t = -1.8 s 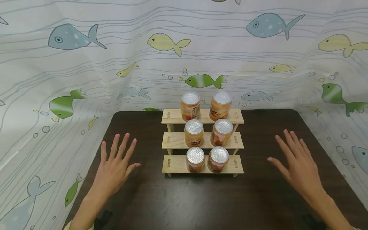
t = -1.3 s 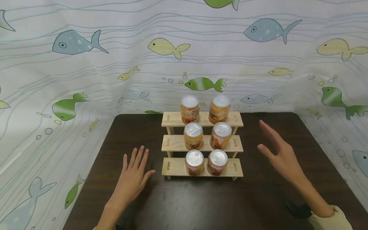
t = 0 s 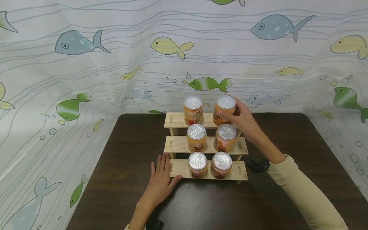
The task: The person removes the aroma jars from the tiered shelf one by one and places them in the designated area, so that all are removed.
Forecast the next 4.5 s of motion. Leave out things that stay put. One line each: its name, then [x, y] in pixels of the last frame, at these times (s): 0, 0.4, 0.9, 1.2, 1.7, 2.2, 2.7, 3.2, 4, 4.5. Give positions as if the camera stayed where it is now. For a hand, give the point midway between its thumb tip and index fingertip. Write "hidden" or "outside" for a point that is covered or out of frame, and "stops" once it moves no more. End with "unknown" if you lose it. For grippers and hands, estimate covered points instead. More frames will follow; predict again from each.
orange aroma jar with silver lid: [224, 110] [238, 111] [280, 127] [277, 137] [273, 141] [271, 143] stops
right hand: [219, 103] [234, 105] [277, 121] [277, 131] [273, 135] [270, 137] [271, 139] [270, 115] [200, 103] [188, 104]

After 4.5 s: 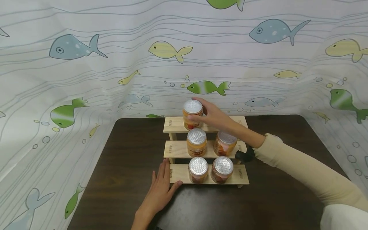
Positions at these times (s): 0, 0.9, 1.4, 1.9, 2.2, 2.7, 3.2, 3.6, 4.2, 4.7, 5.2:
orange aroma jar with silver lid: [193, 114] [217, 109] [270, 113] [306, 131] [306, 141] [296, 147] [293, 148] [297, 147] stops
right hand: [187, 107] [211, 103] [265, 107] [303, 124] [304, 136] [296, 142] [294, 143] [300, 133] [267, 134] [241, 140] [220, 136]

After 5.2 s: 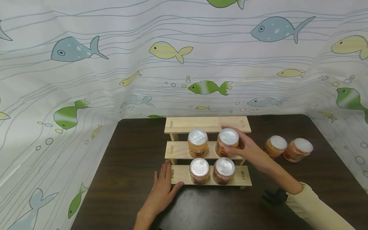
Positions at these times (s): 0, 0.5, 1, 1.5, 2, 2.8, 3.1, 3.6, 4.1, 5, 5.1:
orange and pink aroma jar with silver lid: [227, 142] [230, 143] [244, 145] [275, 151] [282, 160] [277, 163] [275, 164] stops
right hand: [222, 137] [223, 139] [239, 141] [269, 146] [281, 155] [274, 159] [272, 161] [271, 162] [275, 149] [218, 142] [214, 142]

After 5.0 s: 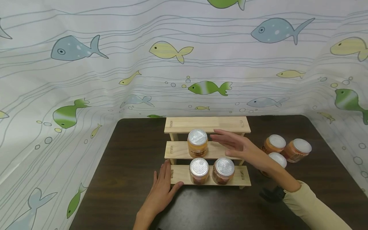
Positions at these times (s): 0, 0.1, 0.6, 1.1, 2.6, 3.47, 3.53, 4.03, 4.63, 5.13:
yellow-orange aroma jar with silver lid: [198, 143] [198, 143] [198, 143] [197, 144] [264, 142] [309, 165] [310, 166] [303, 170] [296, 169] [294, 167]
right hand: [218, 142] [214, 142] [195, 139] [190, 140] [262, 138] [314, 161] [314, 162] [308, 166] [298, 164] [295, 163]

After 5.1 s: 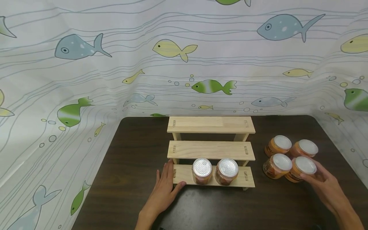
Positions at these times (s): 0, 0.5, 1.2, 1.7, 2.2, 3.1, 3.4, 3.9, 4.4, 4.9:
brownish-red aroma jar with silver lid: [227, 172] [227, 172] [227, 172] [227, 172] [227, 171] [238, 174] [256, 176] [276, 183] [279, 185] [278, 186]
right hand: [301, 165] [311, 151] [252, 167] [233, 167] [221, 167] [232, 171] [250, 173] [271, 179] [275, 181] [275, 182]

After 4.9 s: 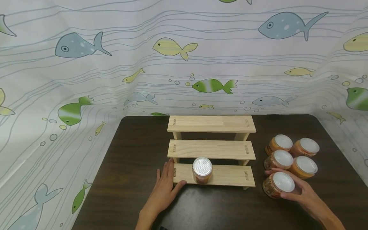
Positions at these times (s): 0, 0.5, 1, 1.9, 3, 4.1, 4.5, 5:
brownish-red aroma jar with silver lid: [202, 171] [202, 171] [202, 171] [202, 171] [206, 178] [318, 179] [323, 188] [313, 195]
right hand: [275, 182] [275, 181] [285, 171] [215, 167] [198, 176] [313, 174] [321, 182] [308, 189]

